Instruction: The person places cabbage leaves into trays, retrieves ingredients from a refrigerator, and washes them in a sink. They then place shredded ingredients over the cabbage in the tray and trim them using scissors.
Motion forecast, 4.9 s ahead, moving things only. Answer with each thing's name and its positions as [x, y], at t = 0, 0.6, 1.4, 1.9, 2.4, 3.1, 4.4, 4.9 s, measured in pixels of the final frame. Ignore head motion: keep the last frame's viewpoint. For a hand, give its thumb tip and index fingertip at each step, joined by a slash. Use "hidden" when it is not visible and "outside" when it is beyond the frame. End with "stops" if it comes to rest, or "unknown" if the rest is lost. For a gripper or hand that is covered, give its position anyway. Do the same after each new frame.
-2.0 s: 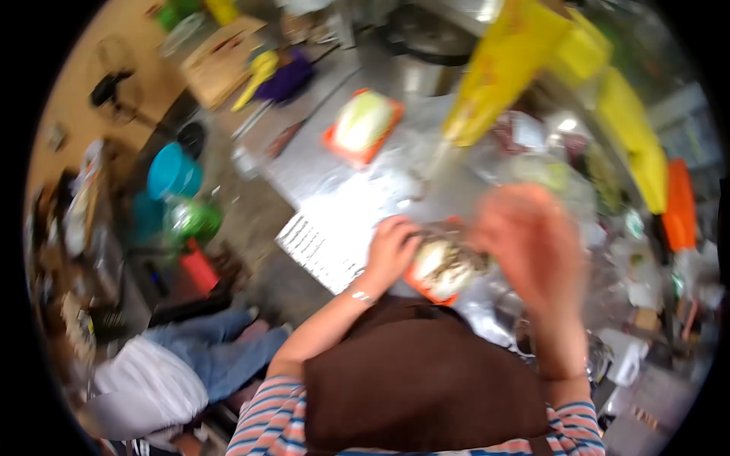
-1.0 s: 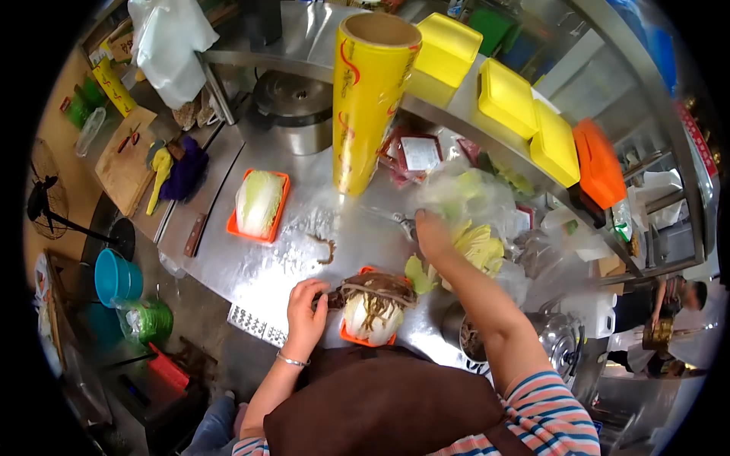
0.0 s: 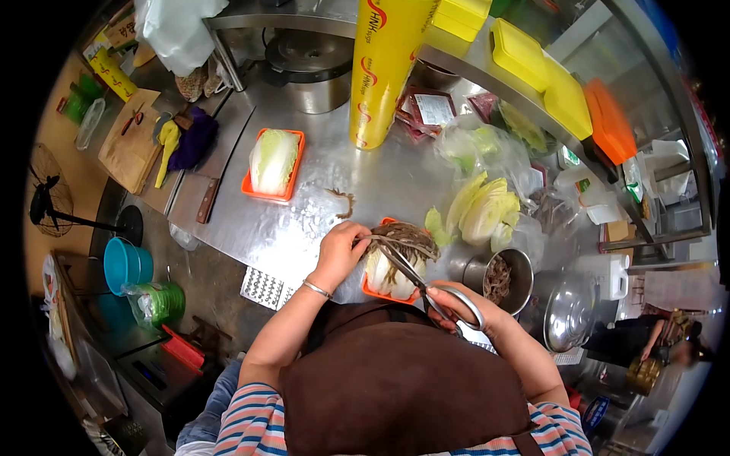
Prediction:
metal scissors: [425, 290] [418, 290] [414, 185] stops
long brown shredded strip: [372, 238] [369, 238] [350, 240] [382, 266] [411, 247] [396, 246] [392, 245] [379, 243]
left hand: [367, 241]/[366, 236] [365, 241]/[363, 236] [348, 231]/[346, 227] [368, 273]/[372, 263] [394, 247]/[392, 239] [372, 245]/[372, 237] [361, 243]/[363, 236] [368, 245]/[369, 234]
right hand: [431, 287]/[419, 302] [411, 289]/[411, 300] [350, 236]/[351, 220] [412, 275]/[414, 268] [437, 266]/[439, 264] [427, 257]/[430, 255] [435, 257]/[437, 252] [426, 203]/[428, 185]

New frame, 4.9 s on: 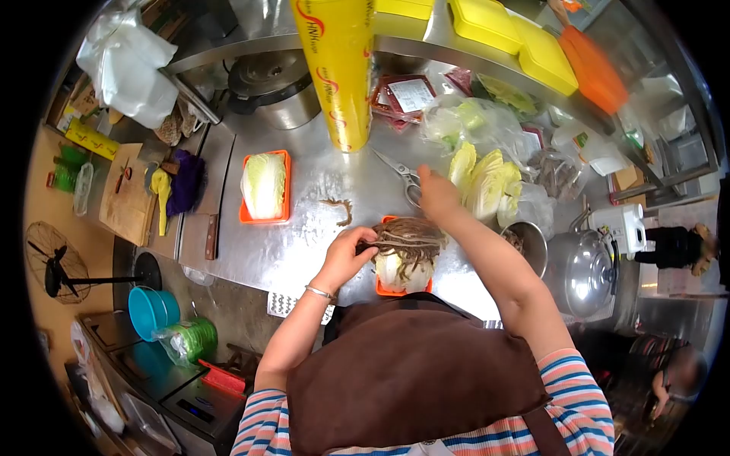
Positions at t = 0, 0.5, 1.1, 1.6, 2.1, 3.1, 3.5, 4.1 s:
metal scissors: [407, 174] [438, 278] [432, 285] [433, 277] [408, 174] stops
long brown shredded strip: [383, 243] [377, 246] [377, 248] [366, 247] [336, 253] [409, 248] [408, 248] [414, 249]
left hand: [373, 248]/[371, 236] [375, 251]/[371, 246] [373, 252]/[369, 248] [364, 248]/[360, 246] [338, 246]/[334, 244] [392, 253]/[389, 246] stops
right hand: [423, 192]/[422, 173] [446, 277]/[435, 296] [429, 281]/[429, 303] [432, 287]/[431, 295] [395, 210]/[392, 185] [424, 253]/[428, 250] [429, 256]/[432, 250] [503, 249]/[509, 245]

